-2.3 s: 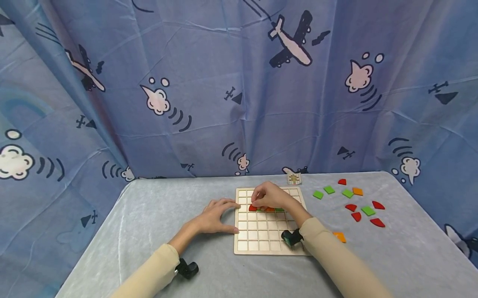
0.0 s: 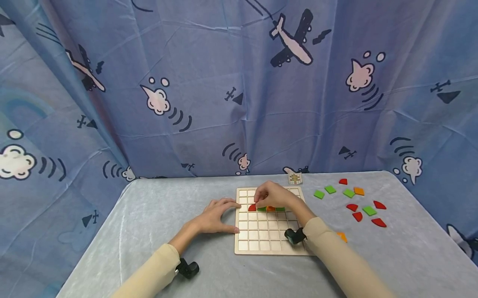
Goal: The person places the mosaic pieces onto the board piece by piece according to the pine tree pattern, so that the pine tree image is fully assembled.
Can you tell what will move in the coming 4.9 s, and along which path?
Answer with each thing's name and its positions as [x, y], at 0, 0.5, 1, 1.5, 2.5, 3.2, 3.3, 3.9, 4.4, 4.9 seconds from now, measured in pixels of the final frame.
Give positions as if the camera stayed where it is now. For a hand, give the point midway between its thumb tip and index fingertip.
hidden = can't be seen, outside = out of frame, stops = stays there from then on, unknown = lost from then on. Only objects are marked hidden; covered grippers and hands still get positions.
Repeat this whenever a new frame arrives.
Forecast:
red quarter-circle mosaic piece: [352, 207] [352, 207] [352, 207] [352, 207] [352, 207] [352, 207] [352, 207] [352, 206] [345, 206] [338, 207]
right hand: [265, 205] [283, 203] [312, 197] [336, 193] [358, 204] [357, 208] [358, 208] [357, 205] [350, 204] [344, 205]

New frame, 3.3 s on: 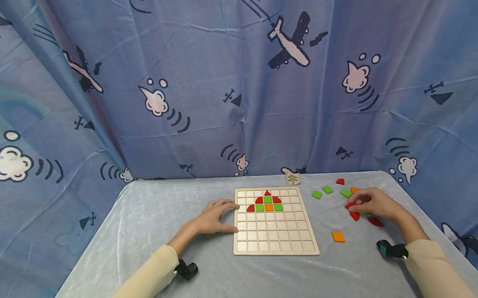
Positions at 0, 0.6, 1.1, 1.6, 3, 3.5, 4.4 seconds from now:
red quarter-circle mosaic piece: [350, 206] [349, 205] [343, 205] [336, 206] [300, 205] [290, 205] [288, 206]
right hand: [355, 207] [354, 205] [347, 203] [341, 204] [309, 204] [298, 204] [296, 204]

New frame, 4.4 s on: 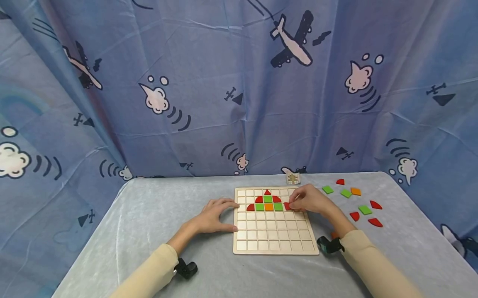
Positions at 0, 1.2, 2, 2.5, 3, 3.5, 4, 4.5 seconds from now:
right hand: [296, 204] [314, 202] [335, 199] [328, 195] [321, 195] stops

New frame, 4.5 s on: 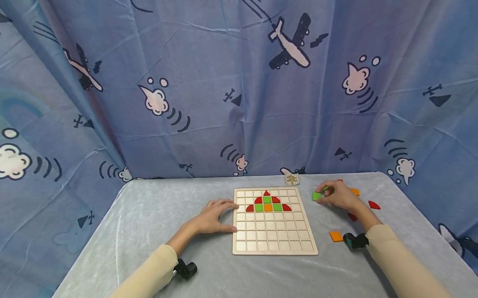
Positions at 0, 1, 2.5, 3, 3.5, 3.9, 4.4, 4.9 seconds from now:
green square mosaic piece: [317, 196] [314, 199] [282, 211] [270, 215] stops
right hand: [323, 197] [321, 199] [290, 208] [279, 213] [278, 213] [278, 214] [288, 210] [311, 206]

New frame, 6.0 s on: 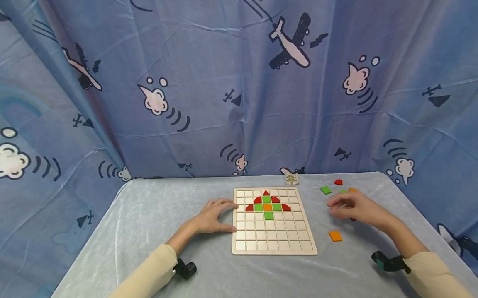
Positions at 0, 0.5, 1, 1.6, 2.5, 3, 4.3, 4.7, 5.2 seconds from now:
red quarter-circle mosaic piece: [353, 219] [353, 219] [353, 219] [352, 216] [355, 215] [350, 212] [317, 205] [306, 205] [293, 204]
right hand: [336, 208] [344, 212] [356, 210] [358, 215] [358, 217] [355, 212] [324, 203] [312, 202] [299, 202]

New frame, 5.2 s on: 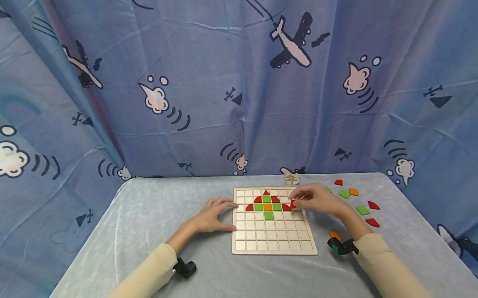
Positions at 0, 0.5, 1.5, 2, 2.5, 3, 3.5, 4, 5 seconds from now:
red quarter-circle mosaic piece: [294, 204] [282, 204] [263, 213] [257, 214] stops
right hand: [299, 201] [287, 202] [271, 210] [262, 210] [266, 210] [269, 211] [269, 211] [269, 212] [277, 210]

